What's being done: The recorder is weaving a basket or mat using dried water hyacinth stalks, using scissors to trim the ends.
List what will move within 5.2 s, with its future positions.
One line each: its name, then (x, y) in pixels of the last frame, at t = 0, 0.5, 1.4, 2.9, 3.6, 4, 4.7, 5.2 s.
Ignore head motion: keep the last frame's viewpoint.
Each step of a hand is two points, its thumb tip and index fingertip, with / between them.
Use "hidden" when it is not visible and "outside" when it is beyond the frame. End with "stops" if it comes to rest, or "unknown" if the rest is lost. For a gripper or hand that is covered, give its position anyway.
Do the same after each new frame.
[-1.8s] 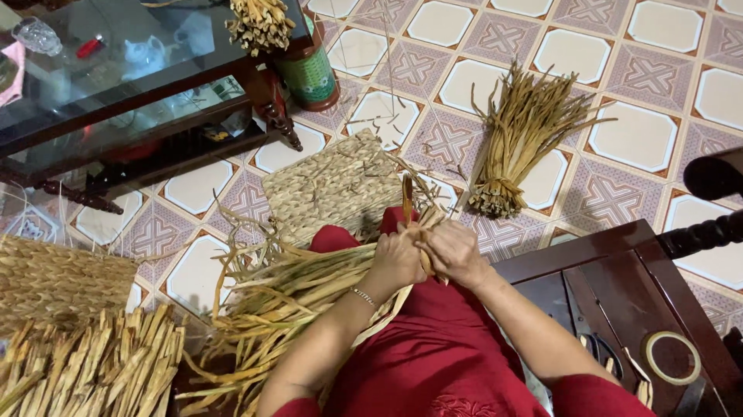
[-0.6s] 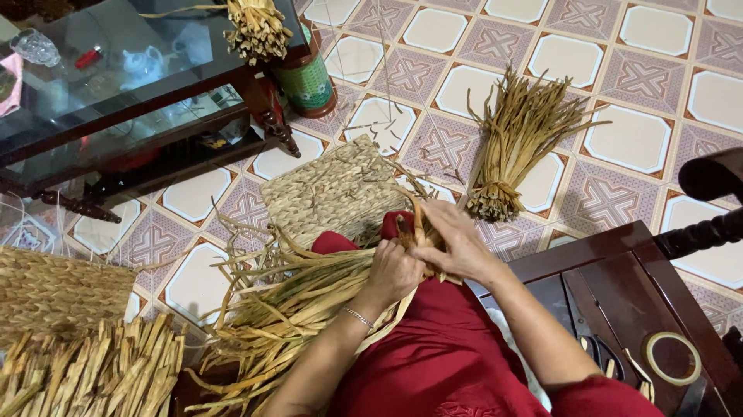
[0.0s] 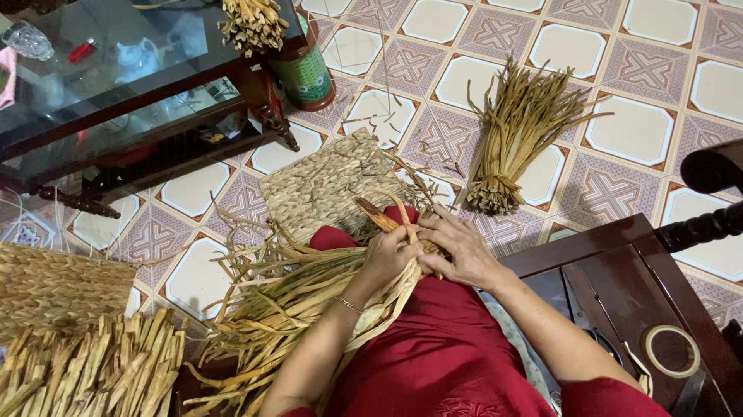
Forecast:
tied bundle of greenish-tan hyacinth stalks: (325, 284) (329, 286) (334, 285) (349, 297) (353, 301) (355, 301) (348, 292) (351, 301)
left hand: (420, 246)/(418, 234) (413, 239)/(410, 228) (401, 266)/(423, 252) (399, 246)/(403, 203) (417, 252)/(421, 247) (405, 239)/(411, 237) (411, 228)/(412, 226) (411, 251)/(415, 230)
right hand: (419, 268)/(419, 241) (413, 257)/(416, 238) (416, 248)/(420, 241) (420, 232)/(422, 231) (435, 234)/(426, 233) (435, 231)/(426, 228) (436, 256)/(457, 212) (432, 246)/(437, 216)

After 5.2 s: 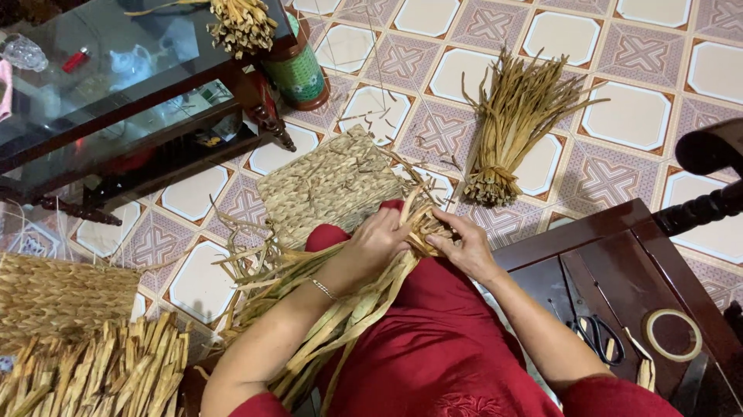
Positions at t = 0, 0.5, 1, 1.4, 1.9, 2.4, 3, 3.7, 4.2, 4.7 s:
tied bundle of greenish-tan hyacinth stalks: (351, 299) (355, 291) (357, 291) (358, 292) (356, 291) (359, 290) (327, 278) (328, 291) (328, 272) (306, 240)
left hand: (409, 247)/(412, 226) (410, 233)/(417, 228) (414, 246)/(417, 246) (404, 239)/(411, 235) (411, 235)/(412, 231) (410, 244)/(409, 243) (399, 312)/(370, 223) (380, 301)/(363, 243) (376, 296)/(361, 219) (344, 236)/(319, 194)
right hand: (430, 241)/(434, 211) (430, 236)/(431, 207) (427, 235)/(428, 209) (424, 235)/(424, 207) (423, 232)/(422, 204) (425, 229)/(428, 211) (431, 241)/(433, 212) outside/(544, 405) unknown

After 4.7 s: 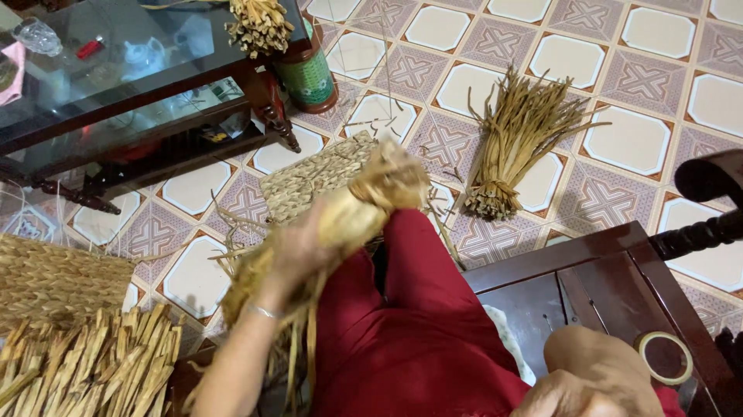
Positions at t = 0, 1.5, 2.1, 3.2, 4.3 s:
tied bundle of greenish-tan hyacinth stalks: (308, 243) (217, 23) (326, 116) (543, 163) (547, 157)
left hand: (345, 242)/(324, 198) (319, 118)/(294, 81) (342, 139)/(363, 132) (392, 202)/(400, 188) (387, 227)/(394, 208)
right hand: outside/(549, 412) (316, 134)/(323, 70) (432, 207)/(426, 102) (523, 196)/(551, 201) (509, 233)/(499, 203)

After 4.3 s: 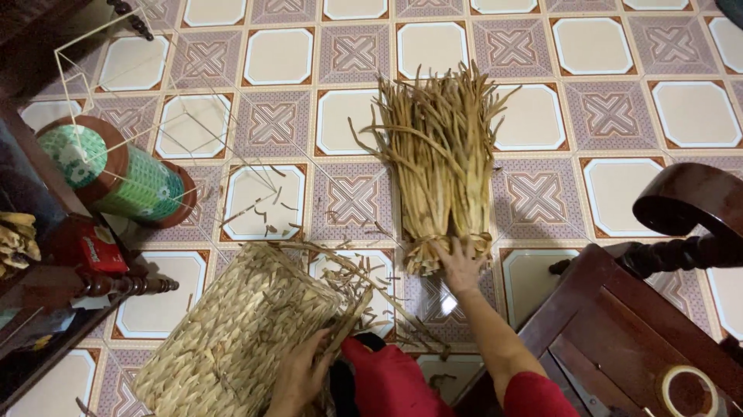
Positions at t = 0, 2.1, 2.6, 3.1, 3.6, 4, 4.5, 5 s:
tied bundle of greenish-tan hyacinth stalks: (462, 180) hidden hidden hidden (461, 205) stops
large bundle of golden hyacinth stalks: hidden outside outside outside outside (52, 416) (131, 314) (142, 329)
single hyacinth binding strand: hidden hidden outside outside outside outside (152, 354) (187, 351)
left hand: (327, 355)/(324, 324) outside outside outside outside outside (178, 371)/(89, 326) (197, 324)/(160, 303)

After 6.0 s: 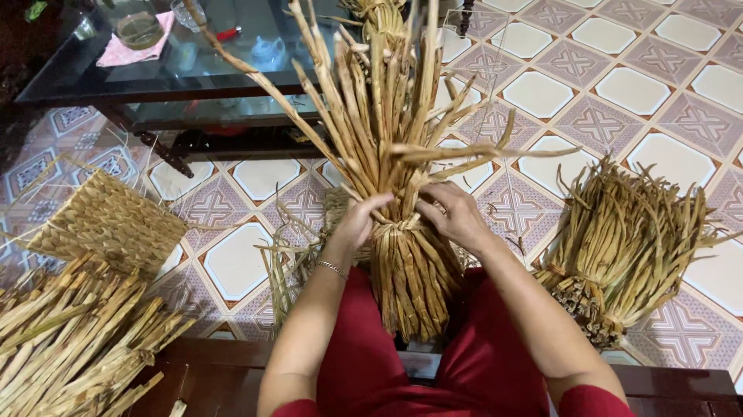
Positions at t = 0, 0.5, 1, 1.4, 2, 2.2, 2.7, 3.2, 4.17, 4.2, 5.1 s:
large bundle of golden hyacinth stalks: (397, 203) (374, 191) (372, 193) (370, 190) (362, 188) (357, 175) (330, 198) (320, 236) (337, 259) (337, 259) (343, 262)
single hyacinth binding strand: (401, 225) (398, 220) (403, 217) (408, 239) (423, 202) (436, 183) (403, 209) (391, 244) (381, 232) (376, 230) (395, 244)
left hand: (395, 196)/(386, 179) (389, 187)/(379, 176) (387, 189)/(375, 181) (387, 192)/(375, 180) (376, 183)/(361, 174) (356, 159)/(349, 153) (326, 193)/(336, 187) (300, 236)/(304, 233) (361, 250)/(355, 245) (358, 247)/(353, 242) (370, 306)/(351, 234)
right hand: (418, 206)/(418, 191) (404, 234)/(407, 204) (414, 215)/(419, 207) (395, 243)/(391, 229) (417, 209)/(419, 211) (439, 185)/(453, 179) (414, 215)/(414, 220) (397, 251)/(403, 240) (402, 227)/(377, 240) (400, 228)/(379, 241) (395, 257)/(387, 263)

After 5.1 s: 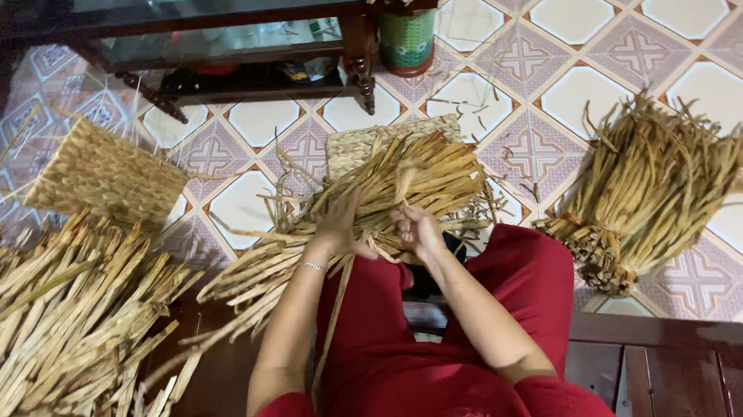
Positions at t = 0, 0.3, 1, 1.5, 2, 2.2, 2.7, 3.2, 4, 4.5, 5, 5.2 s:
large bundle of golden hyacinth stalks: (348, 214) (356, 212) (361, 188) (413, 94) (369, 147) (374, 170) (391, 165) (396, 167) (399, 160) stops
single hyacinth binding strand: (403, 195) (405, 239) (429, 250) (474, 230) (433, 209) (439, 231) (444, 228) (439, 230) (446, 216) stops
left hand: (377, 259)/(356, 185) (365, 252)/(353, 180) (358, 198)/(362, 172) (433, 82)/(453, 44) (358, 150)/(377, 134) (348, 177)/(359, 161) (382, 165)/(396, 149) (419, 159)/(421, 148) (432, 164)/(439, 158) (435, 155)/(441, 132) (454, 142)/(461, 124) (464, 142)/(472, 118)
right hand: (403, 208)/(394, 214) (407, 236)/(403, 238) (424, 270)/(432, 255) (449, 239)/(468, 208) (448, 242)/(448, 228) (460, 236)/(456, 232) (482, 237)/(464, 245) (477, 238)/(455, 250) (482, 140)/(482, 134) (492, 139)/(486, 147) (475, 140)/(469, 136) (473, 140)/(471, 129)

